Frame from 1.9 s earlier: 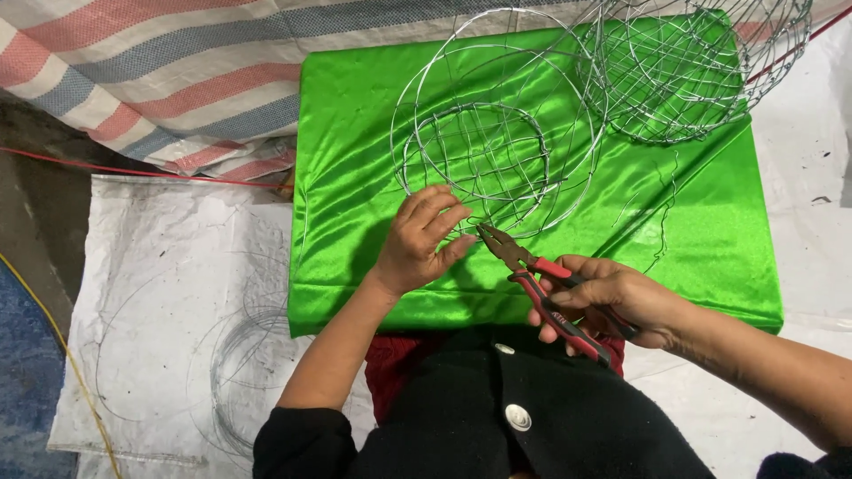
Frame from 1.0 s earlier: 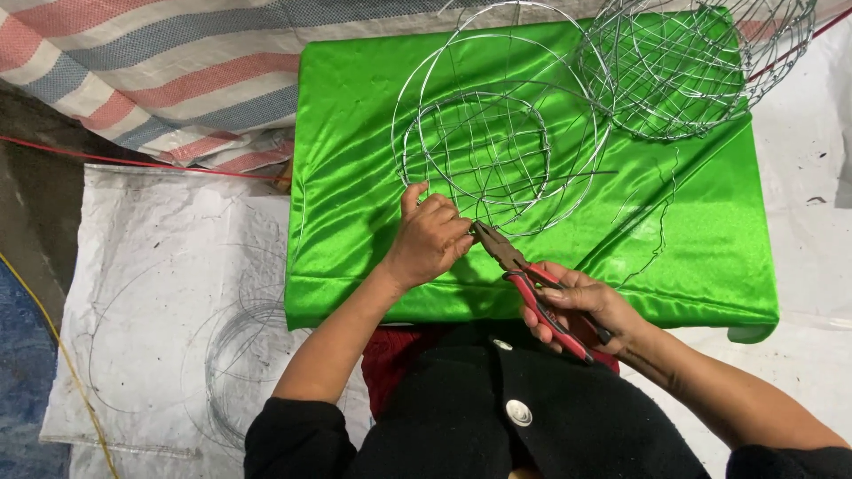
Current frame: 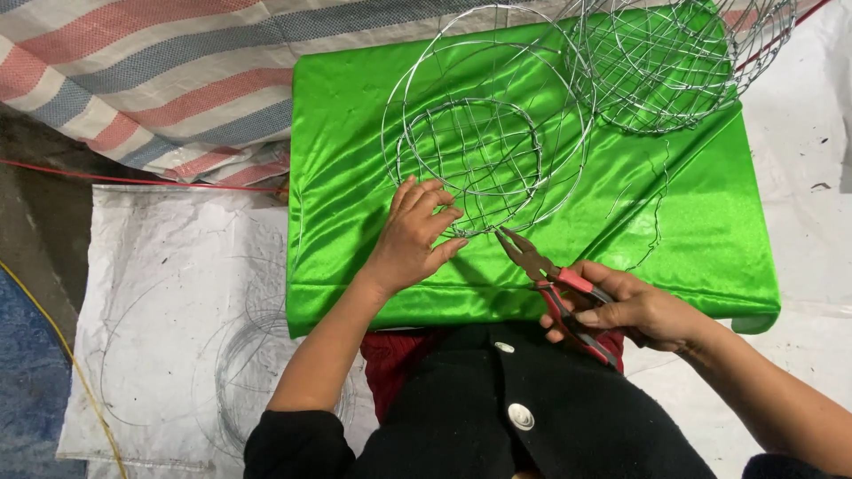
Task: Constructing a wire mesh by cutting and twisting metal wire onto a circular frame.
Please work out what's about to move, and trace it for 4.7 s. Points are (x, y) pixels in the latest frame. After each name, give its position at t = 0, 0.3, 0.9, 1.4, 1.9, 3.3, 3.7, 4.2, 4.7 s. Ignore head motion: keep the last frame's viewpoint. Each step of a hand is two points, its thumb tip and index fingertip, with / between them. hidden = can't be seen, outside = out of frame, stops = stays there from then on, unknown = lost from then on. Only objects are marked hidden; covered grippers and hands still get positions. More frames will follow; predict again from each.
red and black pliers: (550, 277) (542, 292) (528, 287) (535, 288) (519, 260) (484, 223) (485, 221) (485, 243) (483, 220)
unfinished circular wire frame: (482, 133) (478, 132) (490, 127) (497, 114) (444, 76) (427, 71) (424, 70) (411, 61) (424, 68)
left hand: (469, 239)/(461, 215) (471, 222)/(468, 208) (474, 205)/(463, 213) (478, 170)/(474, 185) (426, 124)/(431, 136) (405, 130)/(412, 137) (406, 127)/(415, 135) (377, 118)/(389, 128) (400, 125)/(410, 135)
right hand: (585, 317)/(557, 292) (583, 337)/(554, 309) (554, 318)/(541, 301) (556, 320)/(548, 310) (541, 281)/(535, 280) (482, 241)/(488, 241) (480, 237)/(491, 246) (479, 252)/(493, 256) (476, 235)/(490, 240)

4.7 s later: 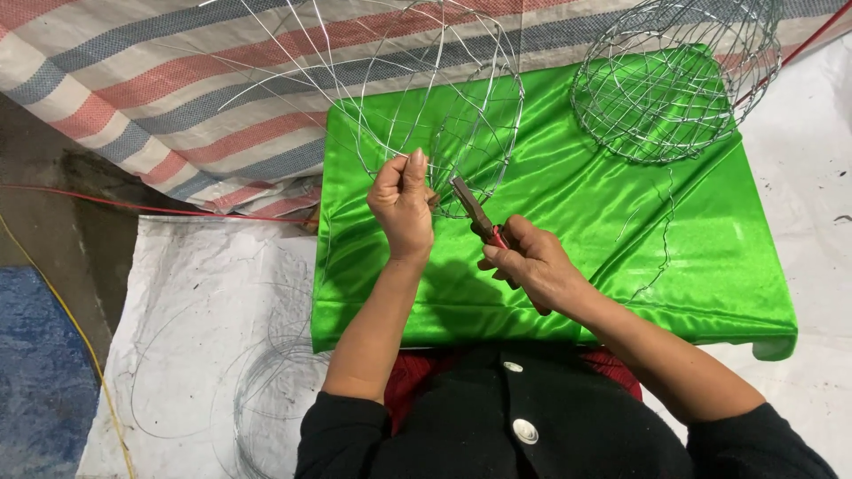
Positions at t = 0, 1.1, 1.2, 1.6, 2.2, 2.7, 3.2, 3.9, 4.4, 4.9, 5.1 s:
red and black pliers: (490, 236) (495, 233) (494, 233) (498, 239) (492, 236) (495, 238) (508, 252) stops
unfinished circular wire frame: (437, 106) (438, 103) (437, 103) (431, 100) (439, 102) (430, 107) (420, 107) (422, 109) (424, 111) (426, 108) (428, 105)
left hand: (417, 153)/(425, 161) (419, 155)/(428, 163) (419, 155)/(429, 163) (412, 155)/(423, 160) (421, 155)/(425, 160) (445, 176)/(454, 176) (436, 176)/(440, 173) (443, 182)/(449, 189) stops
right hand: (484, 249)/(497, 254) (486, 244)/(500, 252) (488, 244)/(500, 252) (491, 246)/(502, 253) (489, 247)/(500, 253) (489, 244)/(498, 252) (522, 273)/(528, 266) (531, 265)/(522, 262) (531, 261)/(517, 260) stops

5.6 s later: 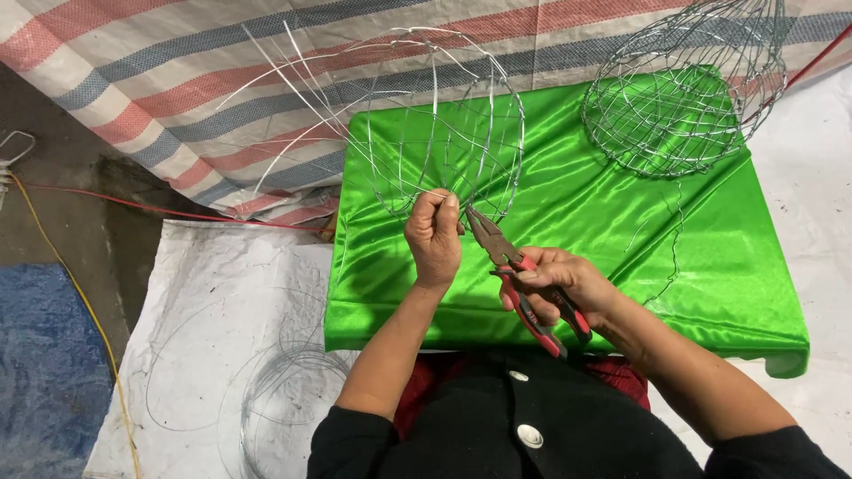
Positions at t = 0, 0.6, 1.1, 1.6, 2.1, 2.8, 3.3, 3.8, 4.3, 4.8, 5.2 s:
red and black pliers: (513, 265) (503, 266) (508, 261) (510, 259) (520, 260) (556, 260) (570, 267) (570, 275) stops
unfinished circular wire frame: (442, 121) (442, 121) (444, 122) (446, 122) (447, 121) (438, 124) (454, 136) (486, 131) (482, 138) stops
left hand: (452, 193)/(460, 204) (451, 192)/(458, 206) (455, 192)/(462, 207) (456, 193)/(461, 210) (461, 193)/(467, 210) (460, 196)/(471, 195) (495, 220)/(491, 213) (510, 231)/(508, 229) (511, 232)/(509, 233) (513, 236)/(497, 252) (508, 230)/(480, 255)
right hand: (529, 273)/(523, 273) (526, 274)/(525, 278) (512, 270)/(517, 271) (510, 269)/(522, 273) (515, 270)/(532, 272) (555, 289)/(565, 281) (582, 289)/(583, 275) (496, 198)/(490, 171) (464, 182)/(464, 194) (449, 176)/(453, 197) (461, 169)/(468, 195)

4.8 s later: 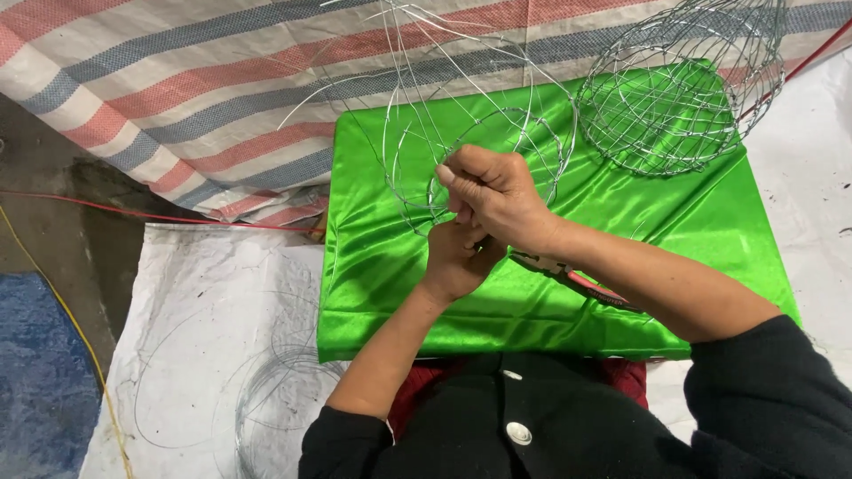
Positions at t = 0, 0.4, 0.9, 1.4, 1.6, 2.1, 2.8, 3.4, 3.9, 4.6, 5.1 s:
red and black pliers: (562, 271) (562, 271) (562, 271) (562, 271) (562, 271) (562, 271) (562, 271) (562, 271) (562, 271) (561, 261) (607, 271)
unfinished circular wire frame: (477, 133) (471, 131) (494, 124) (495, 122) (494, 122) (508, 127) (509, 135) (504, 134) (506, 143) (509, 157) (486, 165)
left hand: (510, 231)/(494, 247) (504, 224)/(476, 250) (519, 224)/(492, 248) (516, 222)/(494, 249) (517, 224)/(495, 244) (522, 234)/(520, 227) (519, 240)/(497, 252) (521, 240)/(488, 254) (520, 222)/(516, 233) (510, 218)/(496, 235) (486, 225)/(481, 222)
right hand: (444, 170)/(449, 191) (456, 162)/(464, 189) (461, 156)/(465, 177) (469, 165)/(476, 193) (470, 164)/(477, 191) (484, 152)/(465, 160) (486, 181)/(463, 180) (469, 209)/(448, 194) (536, 238)/(546, 208) (568, 282)/(581, 266) (639, 281)/(630, 283)

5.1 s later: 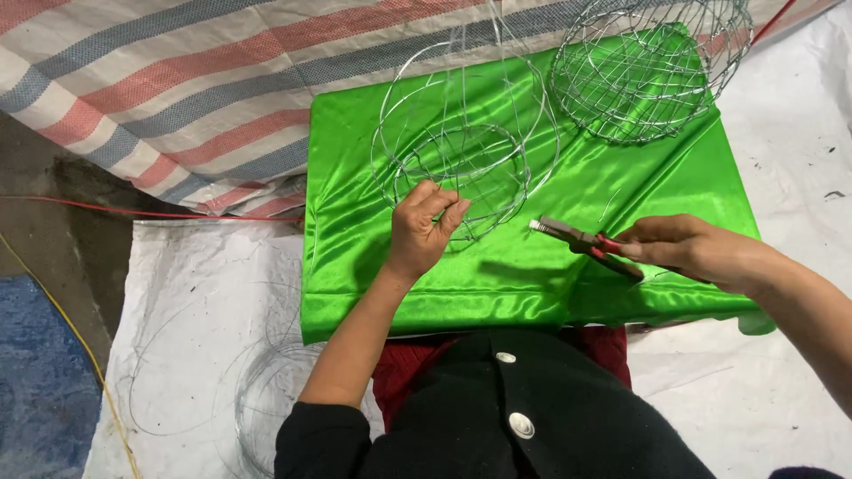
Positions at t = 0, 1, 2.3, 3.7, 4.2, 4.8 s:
red and black pliers: (595, 246) (492, 288) (461, 262) (464, 267) (462, 264) (468, 272)
left hand: (467, 207)/(462, 203) (415, 211)/(417, 217) (417, 231)/(421, 229) (402, 235)/(418, 236) (406, 236)/(424, 233) (397, 238)/(420, 240)
right hand: (626, 255)/(618, 257) (544, 312)/(522, 306) (485, 263)/(492, 281) (491, 265)/(491, 285) (489, 265)/(492, 285) (494, 270)/(497, 290)

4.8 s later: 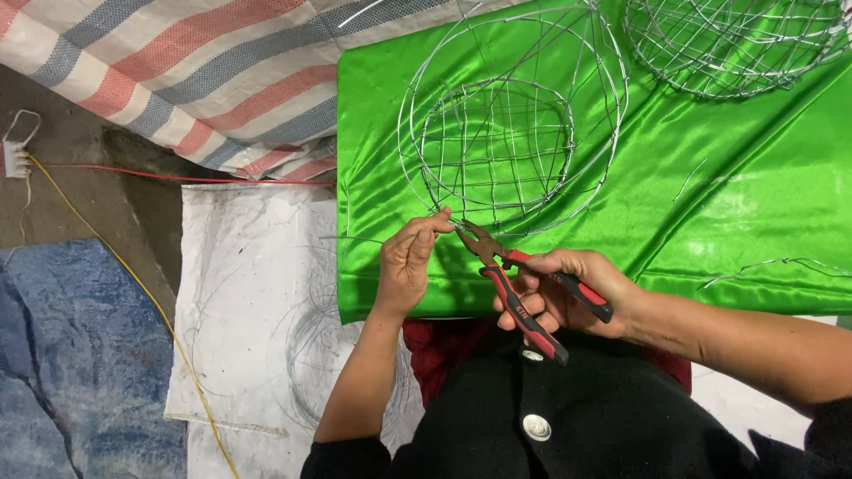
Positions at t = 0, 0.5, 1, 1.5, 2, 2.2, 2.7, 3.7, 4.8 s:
unfinished circular wire frame: (509, 129) (511, 130) (521, 129) (522, 126) (524, 125) (523, 124) (522, 124) (524, 127) (529, 129)
left hand: (426, 226)/(453, 227) (421, 222)/(447, 231) (431, 216)/(455, 224) (430, 211)/(455, 218) (437, 226)/(462, 229) (438, 230)/(461, 231) (433, 233)/(457, 233) (432, 233)/(455, 241) (435, 202)/(450, 200)
right hand: (538, 258)/(539, 282) (536, 264)/(538, 282) (530, 265)/(530, 282) (537, 275)/(544, 286) (536, 264)/(545, 275) (536, 263)/(545, 274) (532, 256)/(538, 275) (520, 255)/(510, 284) (519, 253)/(491, 274)

